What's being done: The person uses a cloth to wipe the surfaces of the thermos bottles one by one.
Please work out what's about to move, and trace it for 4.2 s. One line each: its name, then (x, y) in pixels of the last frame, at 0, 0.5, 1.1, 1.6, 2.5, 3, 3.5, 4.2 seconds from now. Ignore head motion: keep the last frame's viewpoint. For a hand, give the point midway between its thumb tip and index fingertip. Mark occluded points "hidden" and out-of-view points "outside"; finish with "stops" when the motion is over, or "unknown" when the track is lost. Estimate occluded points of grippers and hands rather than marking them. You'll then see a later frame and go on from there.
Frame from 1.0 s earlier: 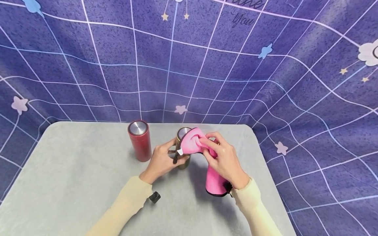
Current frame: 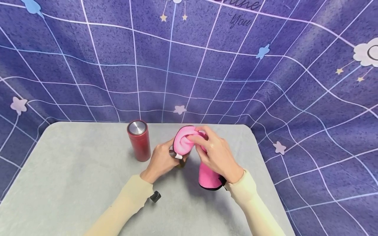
gold thermos bottle: (182, 161) (182, 157) (181, 153) (184, 150) (180, 142) (177, 134) stops
pink and gray cloth: (203, 157) (205, 152) (209, 150) (209, 154) (207, 161) (200, 169) (198, 168) (193, 169)
left hand: (179, 151) (178, 155) (182, 153) (182, 152) (177, 145) (175, 135) (175, 138) (172, 139)
right hand: (189, 141) (189, 135) (192, 131) (195, 132) (200, 140) (200, 147) (196, 146) (193, 147)

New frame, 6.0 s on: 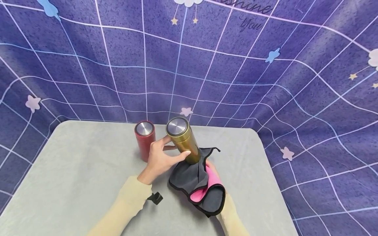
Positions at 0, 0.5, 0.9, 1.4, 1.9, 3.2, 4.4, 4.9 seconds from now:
pink and gray cloth: (197, 182) (200, 179) (203, 177) (207, 169) (207, 170) (202, 175) (209, 177) (208, 175)
right hand: (195, 160) (197, 159) (198, 154) (197, 146) (194, 146) (196, 156) (200, 153) (201, 150)

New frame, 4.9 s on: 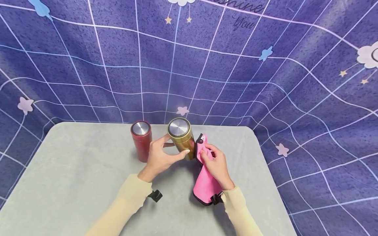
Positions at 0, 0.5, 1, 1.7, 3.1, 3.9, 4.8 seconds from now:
gold thermos bottle: (182, 139) (186, 138) (191, 139) (200, 137) (200, 141) stops
pink and gray cloth: (205, 173) (207, 172) (215, 173) (222, 176) (221, 178) (214, 186) (190, 192)
left hand: (180, 144) (183, 142) (188, 142) (196, 138) (196, 142) (181, 153) (134, 160)
right hand: (198, 149) (200, 148) (212, 151) (220, 154) (221, 156) (211, 164) (184, 169)

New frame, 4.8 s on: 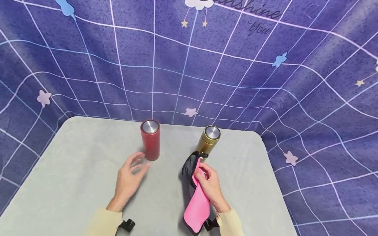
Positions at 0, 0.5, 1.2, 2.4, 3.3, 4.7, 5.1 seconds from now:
red thermos bottle: (151, 140) (151, 140) (151, 140) (151, 142) (157, 144) (161, 142) (159, 140)
pink and gray cloth: (196, 193) (188, 180) (189, 176) (187, 174) (179, 161) (176, 165) (171, 167)
left hand: (142, 158) (137, 136) (145, 131) (147, 133) (154, 137) (156, 133) (153, 130)
right hand: (190, 170) (181, 160) (180, 155) (179, 153) (174, 138) (170, 142) (170, 146)

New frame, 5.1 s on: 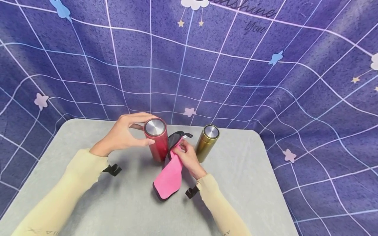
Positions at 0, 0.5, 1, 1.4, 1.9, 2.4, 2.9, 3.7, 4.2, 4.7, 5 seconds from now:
pink and gray cloth: (171, 167) (170, 169) (171, 166) (173, 161) (174, 156) (170, 156) (164, 156) (163, 172) (161, 182) (162, 175) (162, 169)
left hand: (152, 130) (153, 131) (156, 135) (157, 136) (158, 136) (156, 133) (154, 132) (152, 128) (150, 124) (152, 126) (152, 127)
right hand: (169, 146) (169, 148) (168, 143) (171, 136) (172, 132) (168, 141) (160, 155) (152, 169) (151, 178) (155, 168) (158, 159)

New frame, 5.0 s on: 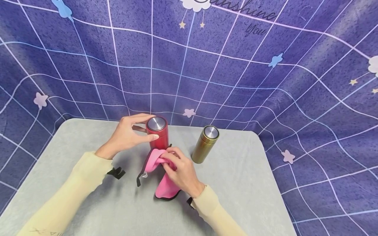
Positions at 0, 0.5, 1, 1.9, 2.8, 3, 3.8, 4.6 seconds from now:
red thermos bottle: (158, 140) (156, 143) (156, 144) (156, 148) (157, 149) (158, 149) (160, 154) (159, 153)
pink and gray cloth: (162, 170) (167, 160) (170, 159) (174, 152) (177, 141) (175, 136) (177, 151) (178, 159)
left hand: (153, 127) (152, 129) (150, 128) (150, 133) (152, 137) (152, 138) (156, 144) (155, 144)
right hand: (158, 160) (170, 145) (167, 148) (176, 148) (172, 131) (167, 128) (157, 138) (158, 146)

